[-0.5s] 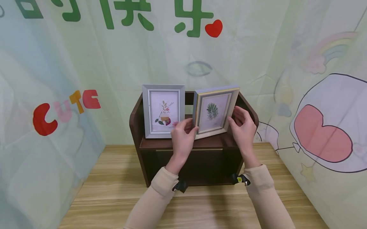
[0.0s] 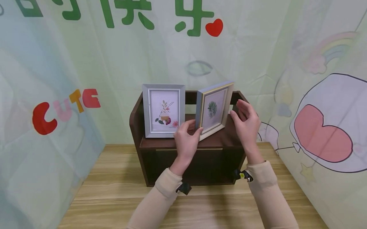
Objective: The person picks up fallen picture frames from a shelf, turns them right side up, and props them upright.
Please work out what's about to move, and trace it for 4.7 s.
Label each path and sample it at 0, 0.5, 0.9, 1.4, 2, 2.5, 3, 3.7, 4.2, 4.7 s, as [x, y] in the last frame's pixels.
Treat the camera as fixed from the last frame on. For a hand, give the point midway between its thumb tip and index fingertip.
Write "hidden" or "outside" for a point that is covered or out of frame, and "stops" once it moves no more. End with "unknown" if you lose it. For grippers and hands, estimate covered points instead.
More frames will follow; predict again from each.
left hand: [193, 124] [196, 126] [198, 126] [200, 126] [202, 126] [203, 127] [204, 128] [210, 130] [212, 130] [209, 129]
right hand: [227, 106] [228, 100] [228, 96] [223, 94] [214, 94] [212, 96] [211, 97] [216, 96] stops

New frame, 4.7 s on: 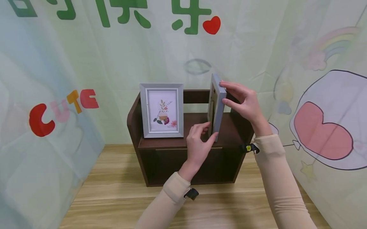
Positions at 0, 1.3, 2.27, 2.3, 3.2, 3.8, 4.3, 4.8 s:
gold picture frame with green leaf print: [216, 108] [216, 108] [210, 109] [210, 109] [206, 109] stops
left hand: [207, 128] [203, 131] [190, 130] [190, 130] [184, 130] [185, 127] [196, 120] [202, 122]
right hand: [216, 94] [215, 93] [203, 95] [202, 95] [195, 96] [199, 91] [200, 93] [199, 98]

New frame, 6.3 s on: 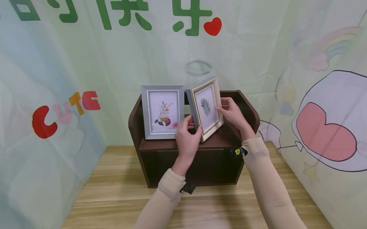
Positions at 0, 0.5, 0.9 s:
gold picture frame with green leaf print: [206, 109] [210, 109] [213, 109]
right hand: [211, 104] [218, 106] [223, 109]

